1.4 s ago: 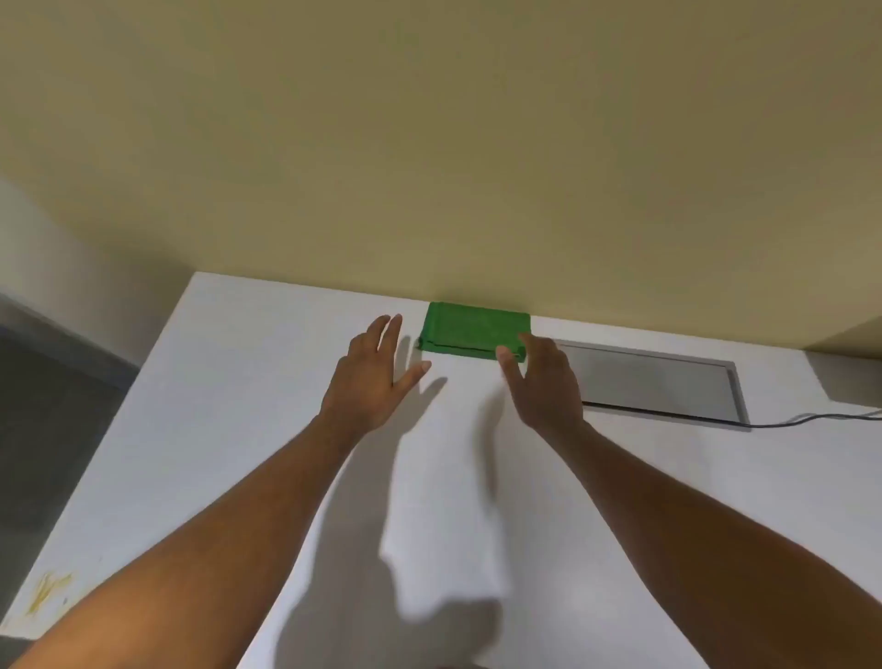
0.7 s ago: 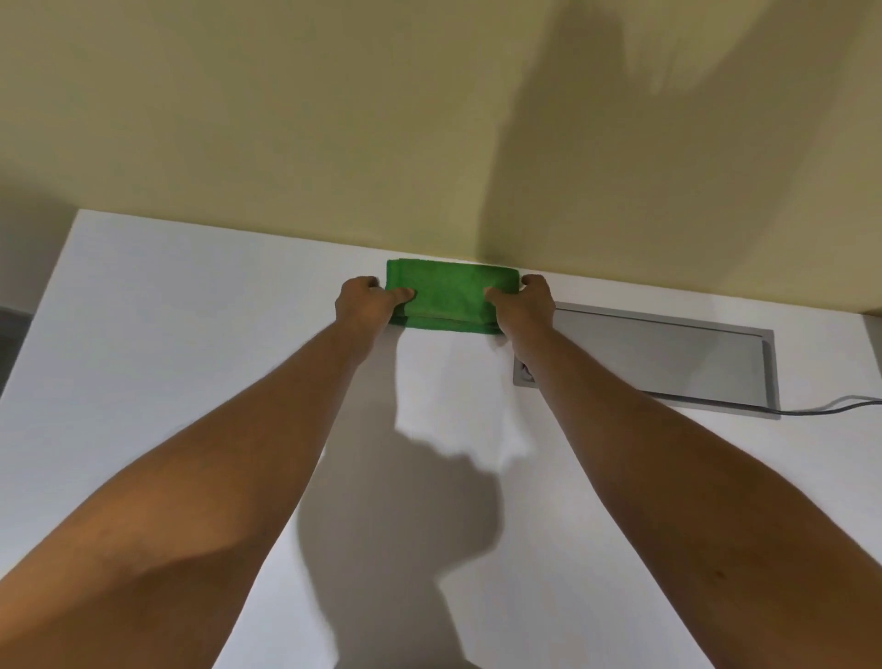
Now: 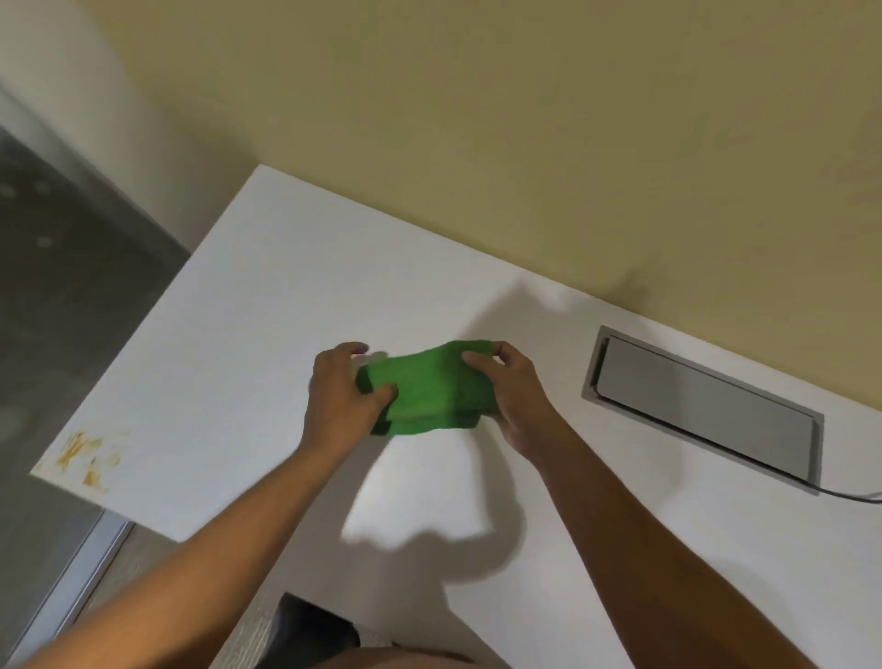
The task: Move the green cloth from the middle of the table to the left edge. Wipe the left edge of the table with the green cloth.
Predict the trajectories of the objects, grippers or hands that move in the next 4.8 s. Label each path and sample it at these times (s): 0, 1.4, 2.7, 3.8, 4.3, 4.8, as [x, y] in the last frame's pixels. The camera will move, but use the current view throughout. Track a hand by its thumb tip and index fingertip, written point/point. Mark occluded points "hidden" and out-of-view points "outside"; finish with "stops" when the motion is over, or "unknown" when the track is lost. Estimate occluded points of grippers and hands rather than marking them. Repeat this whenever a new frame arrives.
green cloth: [431, 388] outside [120, 420] [71, 444] [86, 455] [103, 466]
left hand: [392, 386]/[369, 353] outside [262, 492]/[225, 454] unknown
right hand: [462, 357]/[466, 354] [43, 357]/[5, 349] [90, 475]/[60, 442] [26, 489]/outside unknown

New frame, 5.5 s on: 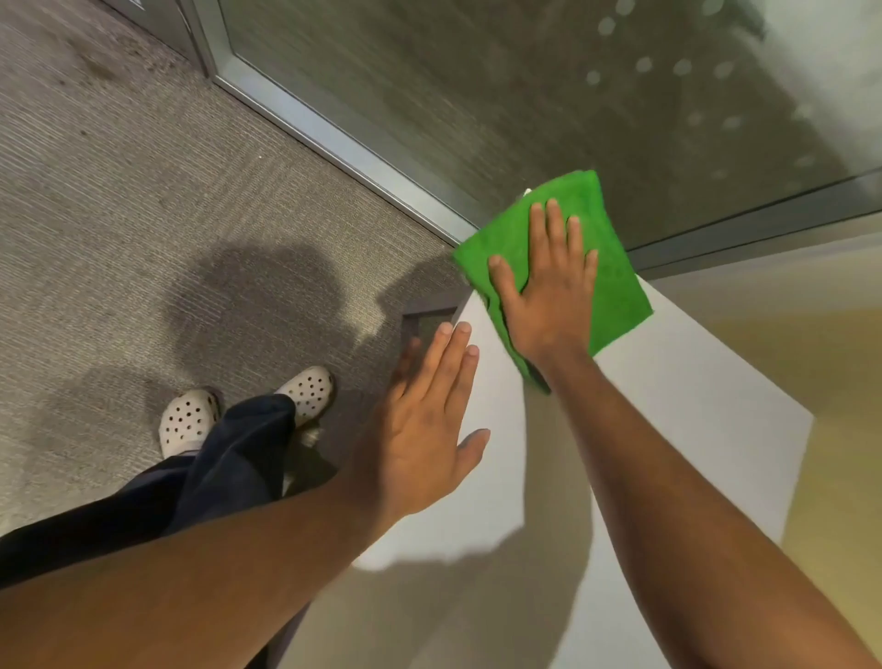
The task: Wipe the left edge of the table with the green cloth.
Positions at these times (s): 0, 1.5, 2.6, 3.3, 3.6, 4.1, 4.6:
green cloth: [554, 273] [550, 311] [522, 281] [509, 299] [525, 225] [530, 220] [526, 251]
left hand: [484, 421]/[464, 340] [490, 433]/[480, 355] [481, 436]/[486, 371] [482, 477]/[477, 389] [477, 475]/[478, 390] stops
right hand: [497, 254]/[541, 208] [505, 310]/[500, 263] [481, 307]/[468, 258] [455, 310]/[452, 273] [489, 225]/[506, 236] [494, 204]/[513, 222] [474, 265]/[491, 252]

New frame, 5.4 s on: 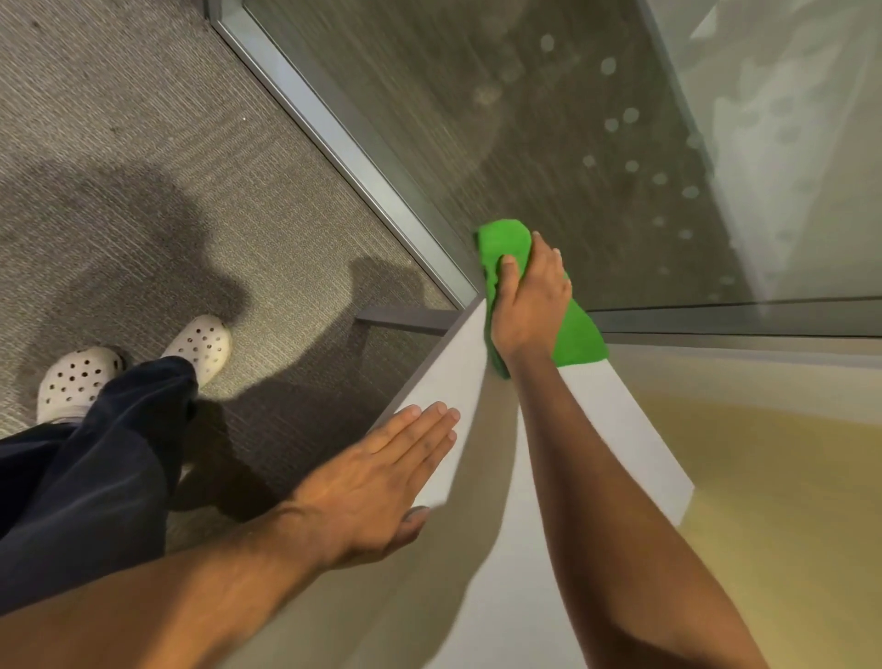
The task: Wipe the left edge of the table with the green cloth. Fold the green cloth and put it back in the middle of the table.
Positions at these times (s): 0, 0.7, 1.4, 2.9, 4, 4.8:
green cloth: [535, 302] [527, 287] [501, 384] [496, 369] [498, 399] [576, 410]
left hand: [438, 500]/[452, 417] [432, 497]/[452, 416] [424, 476]/[431, 389] [391, 548]/[416, 454] [405, 347]/[432, 349] [630, 361]/[624, 364]
right hand: [515, 259]/[534, 244] [497, 280]/[503, 241] [451, 387]/[475, 339] [450, 344]/[482, 308] [437, 458]/[453, 434] [519, 477]/[523, 474]

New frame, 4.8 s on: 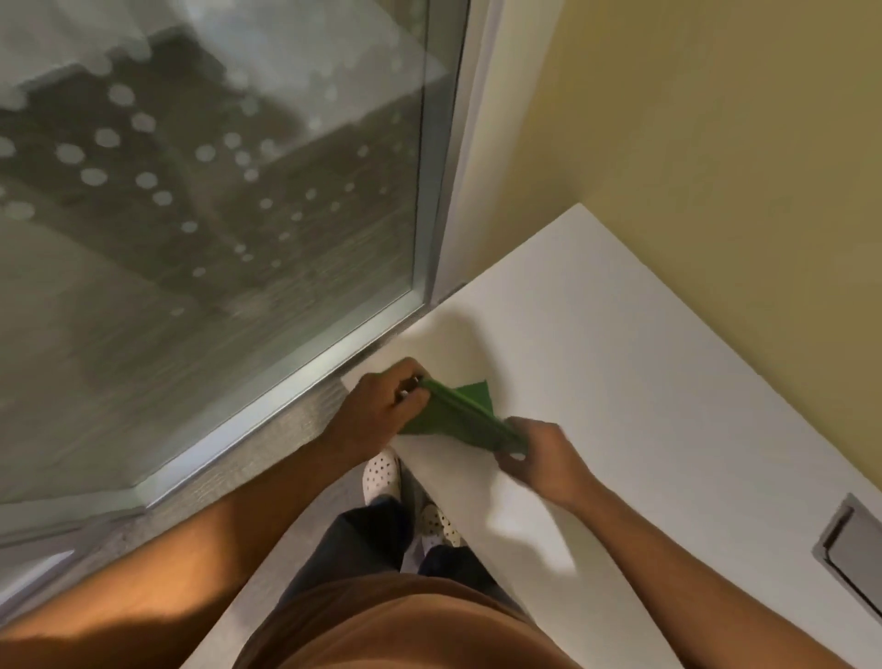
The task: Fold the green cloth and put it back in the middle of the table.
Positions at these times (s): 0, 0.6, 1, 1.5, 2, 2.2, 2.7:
green cloth: [458, 414] [481, 409] [472, 433] [475, 441] [654, 485] [727, 505] [806, 452]
left hand: [426, 386]/[428, 388] [452, 356]/[458, 347] [403, 421]/[417, 418] [455, 414]/[452, 404] [622, 441]/[628, 435] [687, 477]/[695, 451] [760, 422]/[754, 384]
right hand: [498, 454]/[499, 446] [547, 409]/[537, 402] [534, 482]/[516, 472] [515, 445]/[518, 436] [711, 508]/[701, 492] [770, 549]/[783, 528] [865, 503]/outside

